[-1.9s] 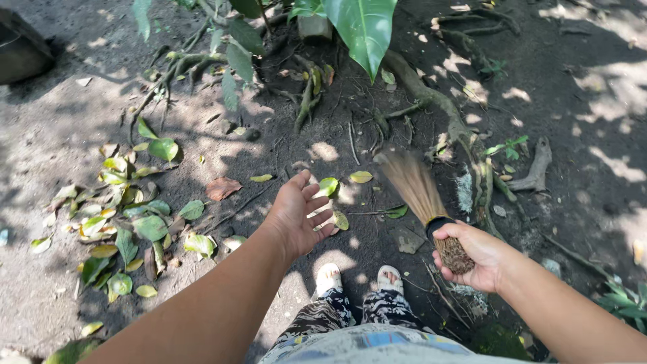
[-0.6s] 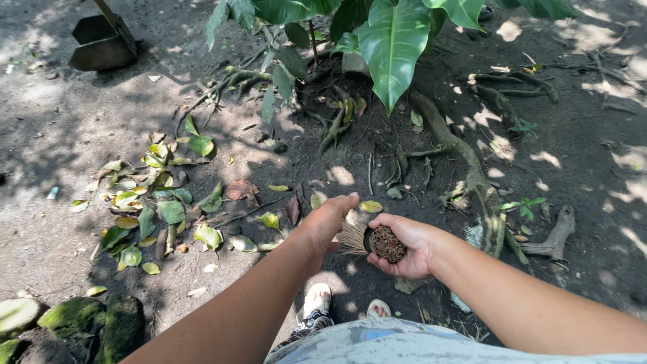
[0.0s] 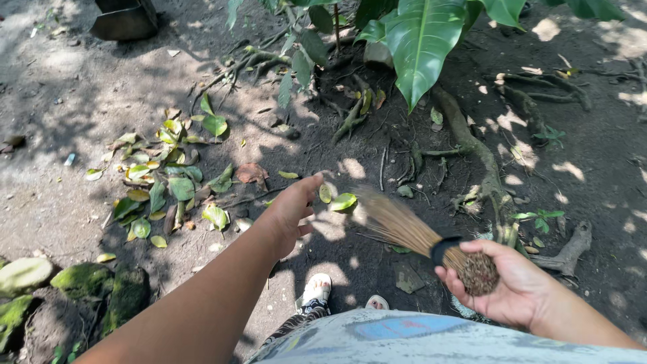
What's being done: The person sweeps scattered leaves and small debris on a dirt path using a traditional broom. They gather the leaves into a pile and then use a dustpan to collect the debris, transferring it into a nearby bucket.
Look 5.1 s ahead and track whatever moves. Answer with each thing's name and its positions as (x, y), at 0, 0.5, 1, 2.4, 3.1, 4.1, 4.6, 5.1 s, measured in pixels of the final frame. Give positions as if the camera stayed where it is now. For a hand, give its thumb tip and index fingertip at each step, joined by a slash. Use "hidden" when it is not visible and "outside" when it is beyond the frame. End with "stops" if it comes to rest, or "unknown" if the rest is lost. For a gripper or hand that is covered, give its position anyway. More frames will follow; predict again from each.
stick broom with black band: (420, 237) (409, 212) (393, 195) (457, 93) (385, 141) (378, 141) (316, 153) (331, 128)
left hand: (321, 175)/(321, 188) (347, 172)/(338, 182) (324, 134)/(321, 147) (374, 118)/(363, 136) (308, 121)/(309, 137) (295, 130)/(295, 150) (293, 129)/(292, 148) (287, 118)/(290, 136)
right hand: (463, 245)/(446, 260) (469, 233)/(451, 247) (411, 191)/(406, 203) (490, 102)/(488, 106) (417, 157)/(431, 153) (382, 162)/(408, 156) (360, 157)/(363, 154) (361, 120)/(354, 134)

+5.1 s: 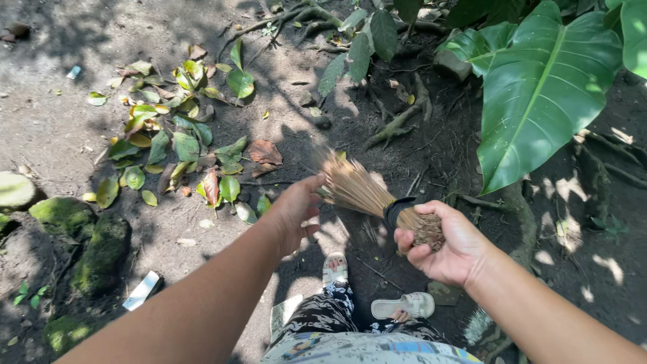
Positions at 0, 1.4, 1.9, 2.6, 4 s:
stick broom with black band: (374, 200) (604, 225) (465, 211) (430, 136) (222, 162)
left hand: (323, 177)/(319, 185) (465, 170)/(440, 178) (431, 169)/(414, 176) (347, 146)/(341, 157) (176, 306)/(195, 304)
right hand: (417, 207)/(402, 220) outside (513, 261)/(498, 243) (475, 131)/(465, 146) (228, 127)/(242, 141)

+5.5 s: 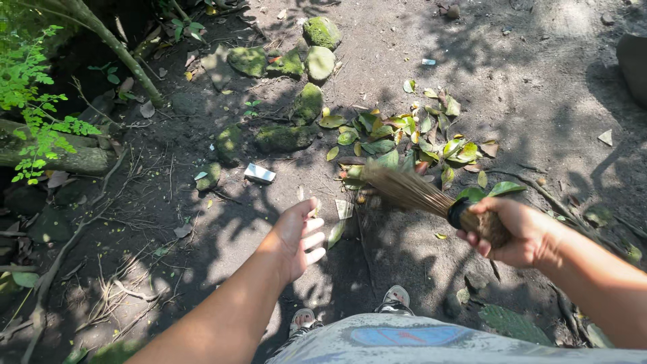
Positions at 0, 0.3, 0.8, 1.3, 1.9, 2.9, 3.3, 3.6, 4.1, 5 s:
stick broom with black band: (430, 199) (389, 236) (368, 180) (307, 192) (403, 128) (597, 202) (579, 180) (560, 168) (622, 148) outside
pile of green and yellow leaves: (409, 140) (409, 140) (409, 140) (409, 140) (394, 89) (409, 140) stops
left hand: (315, 200)/(318, 209) (321, 207)/(322, 217) (345, 207)/(353, 225) (332, 169)/(334, 174) (421, 150)/(415, 159) (494, 131)/(477, 145) (494, 132)/(476, 145) (516, 116)/(492, 131) (545, 51)/(520, 69) outside
right hand: (476, 208)/(465, 219) (445, 243)/(431, 253) (397, 199)/(383, 210) (404, 192)/(401, 196) (424, 145)/(399, 162) (622, 223)/(589, 228) (581, 181)/(562, 194) (608, 201)/(575, 211) (627, 154)/(607, 164) outside

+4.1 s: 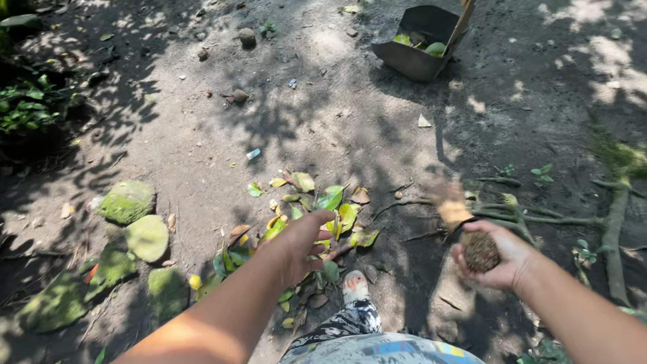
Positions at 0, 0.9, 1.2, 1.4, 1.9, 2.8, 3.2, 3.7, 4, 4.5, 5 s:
stick broom with black band: (458, 218) (451, 121) (483, 74) (455, 83) outside outside outside outside outside outside outside
dark dustpan with wooden handle: (423, 45) (423, 45) (423, 45) (423, 45) (423, 45) (449, 37) (418, 36) (378, 43) (364, 43) (353, 34) (357, 23)
left hand: (331, 215)/(325, 222) (391, 96)/(388, 111) (379, 94)/(373, 112) (370, 63)/(372, 78) outside outside outside outside outside outside outside
right hand: (467, 226)/(461, 240) (503, 111)/(488, 131) (483, 81)/(484, 93) (473, 65)/(468, 84) outside outside outside outside outside outside outside

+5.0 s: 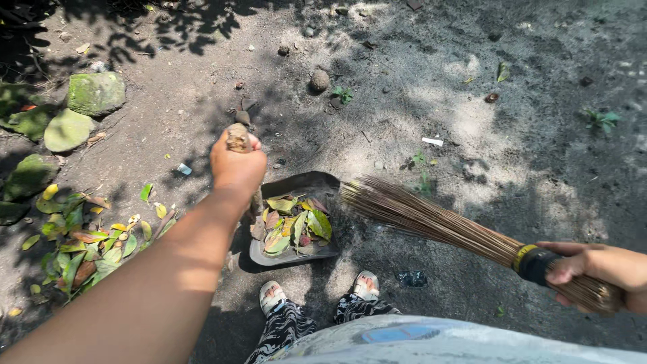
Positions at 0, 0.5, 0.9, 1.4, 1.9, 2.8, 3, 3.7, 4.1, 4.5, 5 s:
stick broom with black band: (480, 241) (414, 229) (362, 201) (113, 265) outside (8, 276) (2, 295) outside outside outside outside
dark dustpan with wooden handle: (293, 220) (276, 248) (245, 266) (170, 312) (178, 311) (178, 313) (173, 316) (170, 325) stops
left hand: (254, 150)/(253, 145) (178, 202)/(169, 196) (37, 309)/(5, 311) outside outside outside outside outside outside outside outside
right hand: (539, 277)/(528, 257) (463, 256)/(448, 229) (402, 213)/(405, 208) (148, 264)/(162, 259) (13, 280)/(25, 280) (32, 250)/(57, 248) (21, 273)/(48, 270) outside outside outside outside

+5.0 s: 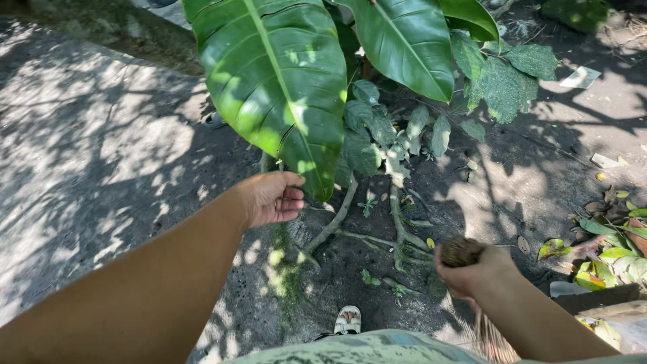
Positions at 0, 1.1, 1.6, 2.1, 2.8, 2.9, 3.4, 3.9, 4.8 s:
stick broom with black band: (475, 288) (317, 219) (314, 261) (399, 230) (361, 215) (371, 229) (392, 319) (396, 344) (390, 290)
left hand: (304, 181)/(302, 188) (198, 133)/(204, 144) (253, 197)/(258, 202) (361, 179)/(361, 186) (364, 231)/(361, 238) (381, 240)/(377, 246) (402, 306)/(402, 313) (406, 296)/(406, 300) (415, 314)/(412, 319)
right hand: (480, 256)/(463, 249) (321, 196)/(307, 205) (311, 233)/(304, 243) (405, 206)/(395, 215) (366, 207)/(357, 208) (377, 220)/(368, 221) (377, 308)/(378, 322) (385, 338)/outside (381, 290)/(377, 292)

